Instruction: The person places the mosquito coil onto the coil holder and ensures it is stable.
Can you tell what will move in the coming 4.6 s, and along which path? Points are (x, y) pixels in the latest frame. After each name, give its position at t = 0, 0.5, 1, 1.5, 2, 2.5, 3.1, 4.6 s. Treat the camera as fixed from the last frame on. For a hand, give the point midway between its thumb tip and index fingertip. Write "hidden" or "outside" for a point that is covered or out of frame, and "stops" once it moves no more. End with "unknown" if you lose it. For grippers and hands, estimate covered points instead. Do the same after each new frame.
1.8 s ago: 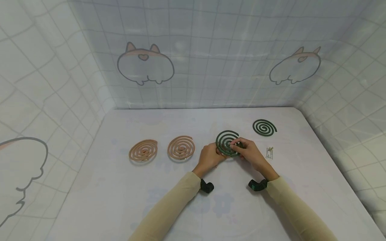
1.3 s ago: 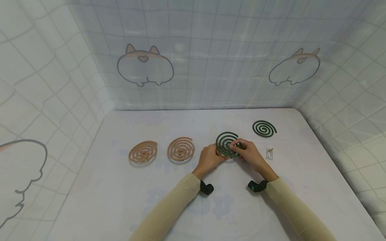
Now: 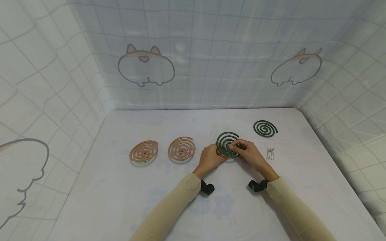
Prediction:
left hand: (220, 157) (220, 155) (219, 149) (220, 146) (219, 146) (218, 145) (217, 146) (256, 166)
right hand: (226, 148) (226, 148) (225, 148) (226, 147) (227, 145) (230, 145) (232, 144) (257, 138)

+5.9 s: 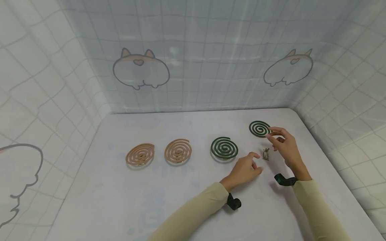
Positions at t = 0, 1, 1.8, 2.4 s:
left hand: (258, 164) (260, 160) (258, 155) (259, 154)

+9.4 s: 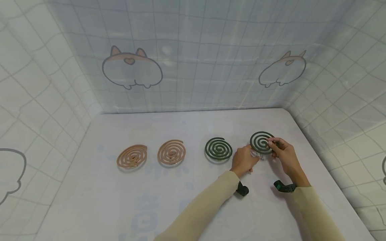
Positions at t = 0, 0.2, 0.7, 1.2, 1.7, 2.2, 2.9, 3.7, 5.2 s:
right hand: (265, 143) (264, 144) (262, 145) (261, 145) (259, 147) stops

